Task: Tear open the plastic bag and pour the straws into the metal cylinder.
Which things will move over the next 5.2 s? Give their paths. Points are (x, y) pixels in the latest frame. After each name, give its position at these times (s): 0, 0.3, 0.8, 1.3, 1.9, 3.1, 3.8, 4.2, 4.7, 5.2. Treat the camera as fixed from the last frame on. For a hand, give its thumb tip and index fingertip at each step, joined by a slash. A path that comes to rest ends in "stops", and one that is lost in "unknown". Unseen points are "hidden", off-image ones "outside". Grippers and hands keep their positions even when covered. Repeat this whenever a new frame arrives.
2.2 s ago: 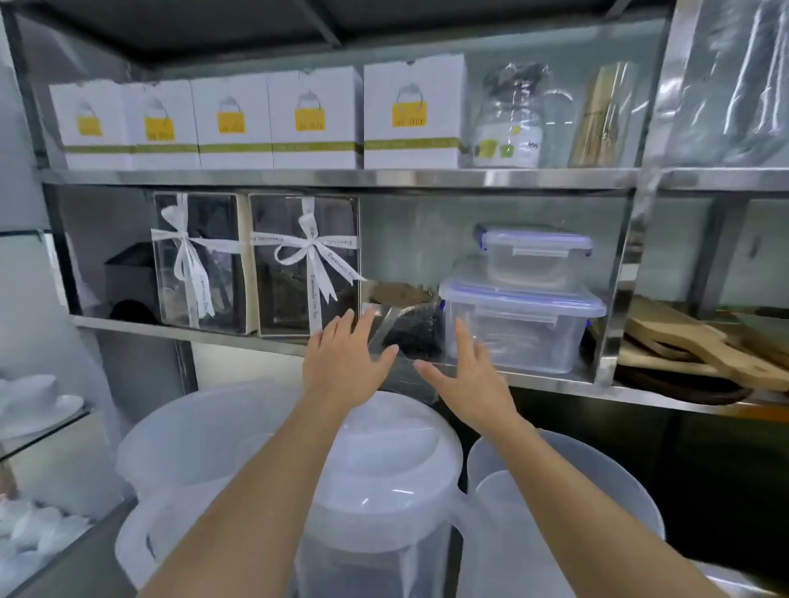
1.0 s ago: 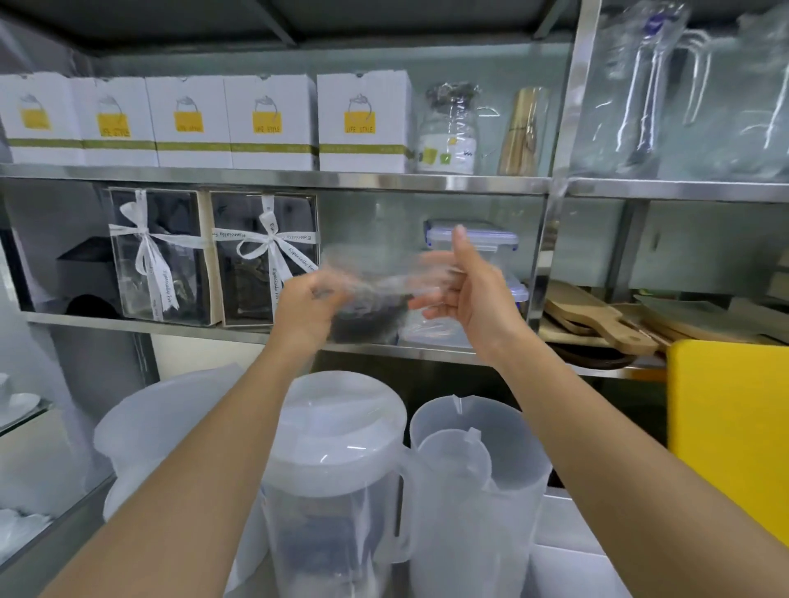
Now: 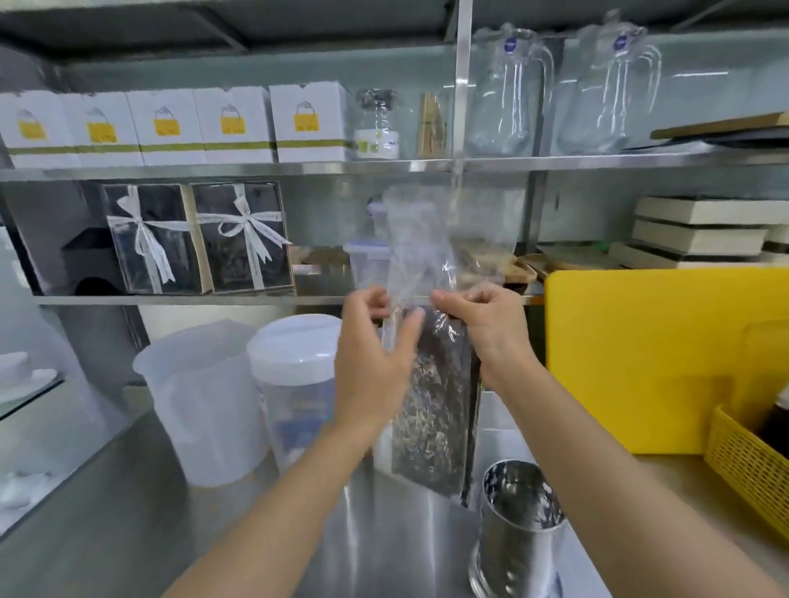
clear plastic bag: (428, 351) (501, 400) (559, 435) (583, 470) (519, 448) (501, 406) (547, 381) (562, 374) (619, 415) (677, 435)
bundle of black straws: (432, 407) (509, 476) (573, 550) (595, 584) (603, 551) (541, 521) (558, 501) (583, 500) (682, 526) (760, 553)
left hand: (427, 309)/(396, 291) (535, 427)/(470, 341) (479, 365)/(493, 377) (544, 424)/(557, 448) (510, 380)/(505, 387) (548, 344)/(519, 360) (406, 323)/(404, 319) (425, 319)/(425, 319) (458, 362)/(432, 347) (500, 381)/(500, 384)
right hand: (429, 293)/(449, 307) (456, 324)/(506, 353) (561, 410)/(625, 422) (596, 421)/(632, 441) (524, 475)/(522, 430) (608, 483)/(594, 449) (675, 442)/(669, 438) (688, 432)/(690, 433) outside outside

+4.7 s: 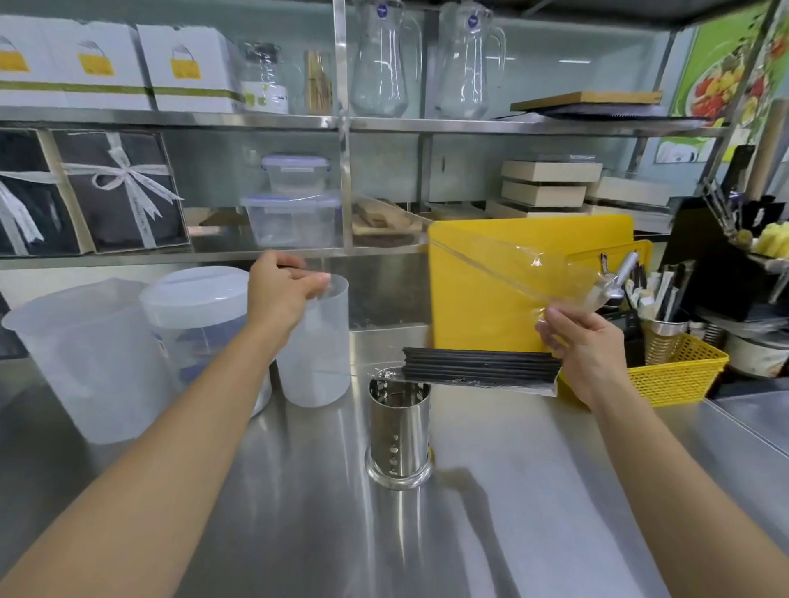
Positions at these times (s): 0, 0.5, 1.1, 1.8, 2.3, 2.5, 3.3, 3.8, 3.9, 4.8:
clear plastic bag: (444, 302) (481, 312) (476, 310) (479, 307) (422, 282) (401, 286) (395, 287) (385, 296) (385, 294) (378, 280)
bundle of black straws: (480, 367) (522, 376) (534, 380) (538, 368) (472, 349) (437, 359) (421, 365) (405, 376) stops
left hand: (330, 276)/(307, 264) (368, 292)/(366, 293) (371, 308)/(346, 290) (395, 257)/(399, 259) (323, 295)/(329, 296) (309, 315)/(314, 317) (315, 325)/(318, 324) (313, 332)/(315, 334) (314, 334)/(316, 336) (305, 311)/(305, 308)
right hand: (545, 311)/(547, 310) (584, 316)/(589, 315) (587, 306)/(593, 307) (579, 293)/(582, 293) (483, 236)/(490, 236) (452, 233)/(459, 233) (460, 232)/(464, 221) (486, 271)/(464, 259) (472, 267)/(466, 267) (462, 224)/(459, 225)

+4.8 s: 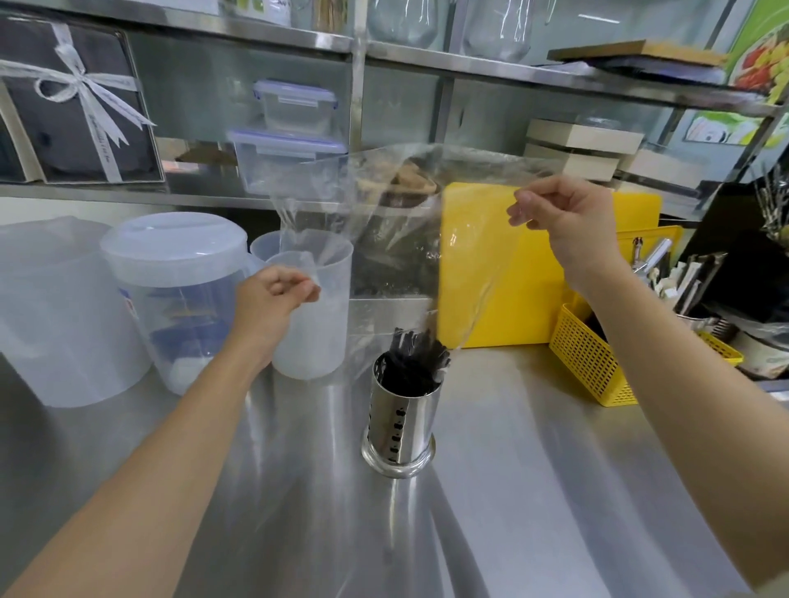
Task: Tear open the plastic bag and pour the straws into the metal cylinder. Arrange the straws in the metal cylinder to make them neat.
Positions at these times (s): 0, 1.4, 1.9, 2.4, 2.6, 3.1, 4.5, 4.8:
clear plastic bag: (407, 253) (482, 367) (552, 473) (555, 503) (528, 475) stops
left hand: (309, 281)/(310, 278) (372, 352)/(365, 348) (483, 465)/(483, 465) (505, 507)/(508, 511) (509, 499)/(501, 501) (456, 366)/(465, 368) (408, 344)/(406, 346) (410, 344)/(408, 345)
right hand: (517, 192)/(517, 193) (599, 346)/(600, 339) (662, 446)/(662, 446) (650, 484)/(665, 491) (640, 466)/(653, 471) (534, 364)/(531, 369) (421, 330)/(413, 338) (420, 334)/(412, 334)

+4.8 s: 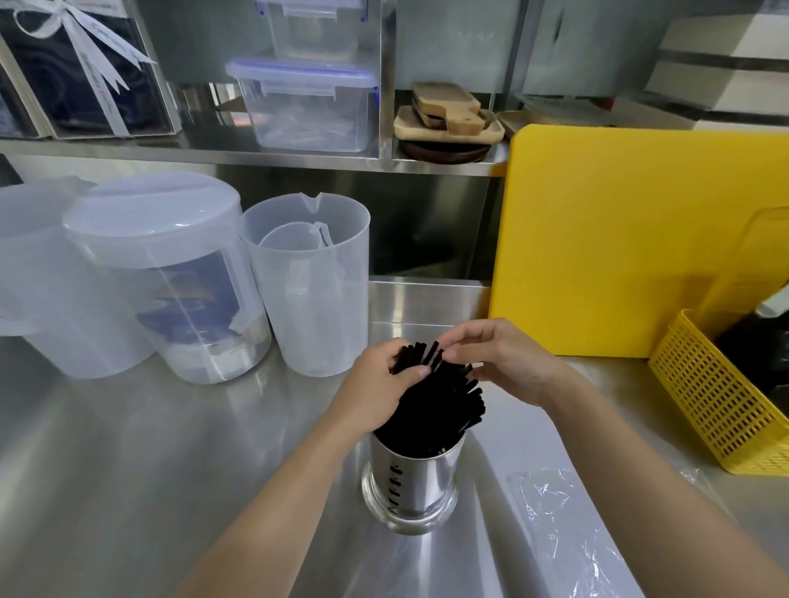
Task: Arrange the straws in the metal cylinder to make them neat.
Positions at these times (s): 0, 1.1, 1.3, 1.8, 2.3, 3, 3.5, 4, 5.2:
handful of black straws: hidden (404, 344) (398, 340) (396, 340) (393, 354) (415, 298) (491, 261) (418, 323) hidden
left hand: (428, 365)/(425, 366) (426, 351)/(432, 346) (419, 345)/(427, 339) (418, 343)/(427, 340) (409, 327)/(421, 328) (354, 245)/(370, 233) (396, 301)/(399, 305) (414, 362)/(432, 319) (433, 381)/(439, 343)
right hand: (442, 355)/(431, 352) (420, 347)/(412, 343) (421, 330)/(420, 334) (425, 325)/(421, 325) (396, 301)/(391, 300) (430, 319)/(409, 241) (476, 200)/(480, 255) (382, 317)/(397, 315) (427, 364)/(436, 369)

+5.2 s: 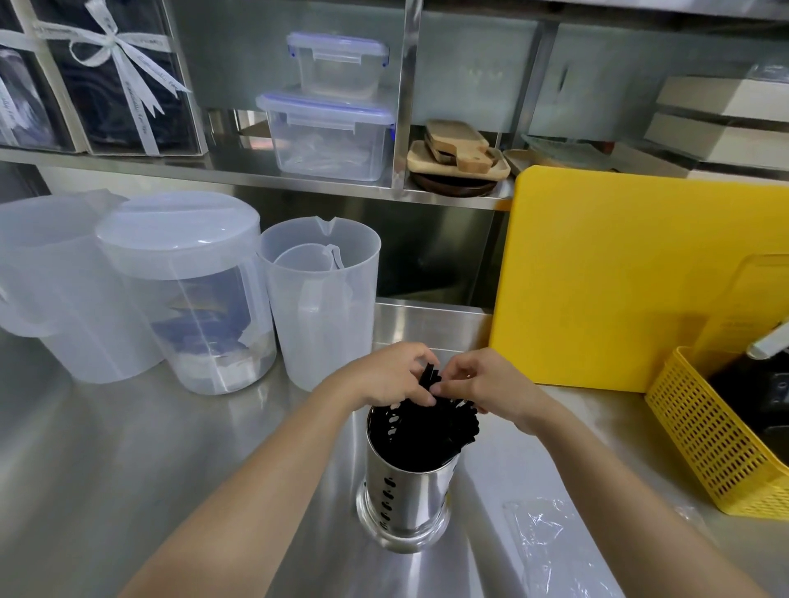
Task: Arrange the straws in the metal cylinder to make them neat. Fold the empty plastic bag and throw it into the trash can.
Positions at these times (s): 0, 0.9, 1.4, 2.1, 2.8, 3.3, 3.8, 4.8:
thin bunch of black straws: (428, 380) (425, 347) (444, 322) hidden hidden hidden hidden hidden
single black straw: hidden hidden hidden hidden (448, 375) (431, 319) (490, 321) hidden
left hand: (435, 403)/(441, 367) (448, 319)/(452, 311) (396, 283)/(398, 283) (435, 334)/(442, 331) (462, 376)/(466, 371) (418, 266)/(420, 264) (378, 302)/(380, 308) (635, 493)/(604, 423)
right hand: (429, 386)/(438, 391) (464, 296)/(461, 289) (450, 351)/(433, 291) (442, 366)/(446, 370) (465, 351)/(459, 359) (461, 362)/(438, 319) (473, 320)/(462, 323) (627, 485)/(629, 426)

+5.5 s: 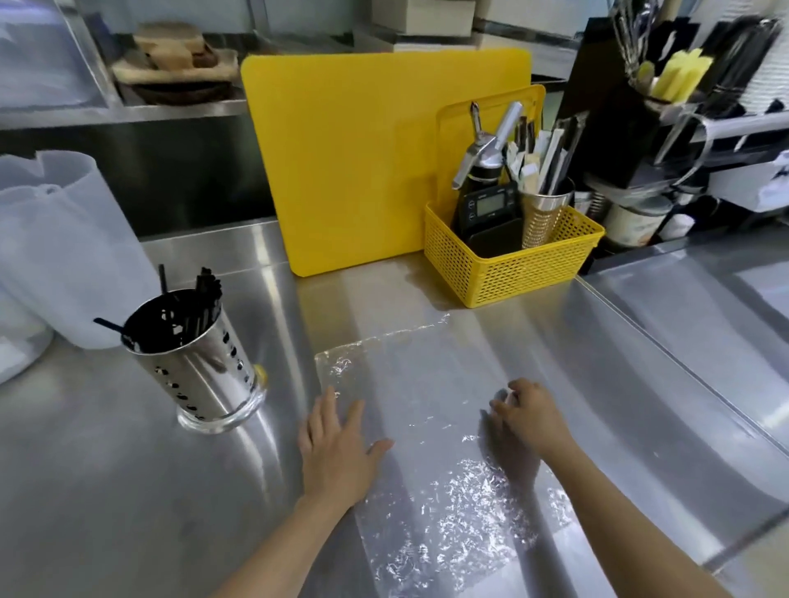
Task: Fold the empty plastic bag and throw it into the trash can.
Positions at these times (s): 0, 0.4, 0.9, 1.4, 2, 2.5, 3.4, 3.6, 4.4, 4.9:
clear plastic bag: (432, 456) (431, 460) (430, 447) (441, 460) (423, 481) (395, 413) (405, 491) (407, 474) (417, 461) (433, 504)
left hand: (391, 430)/(358, 388) (363, 427)/(332, 414) (344, 415)/(353, 429) (319, 405)/(337, 403) (367, 415)/(359, 363) (314, 413)/(345, 420) (327, 454)/(353, 454) (349, 446)/(346, 419) (352, 467)/(357, 469) (378, 491)/(375, 493)
right hand: (492, 404)/(503, 394) (487, 404)/(491, 406) (501, 401)/(493, 397) (519, 404)/(518, 407) (463, 420)/(438, 388) (442, 404)/(454, 391) (464, 418)/(449, 424) (451, 433)/(435, 391) (455, 444)/(437, 425) (482, 477)/(461, 449)

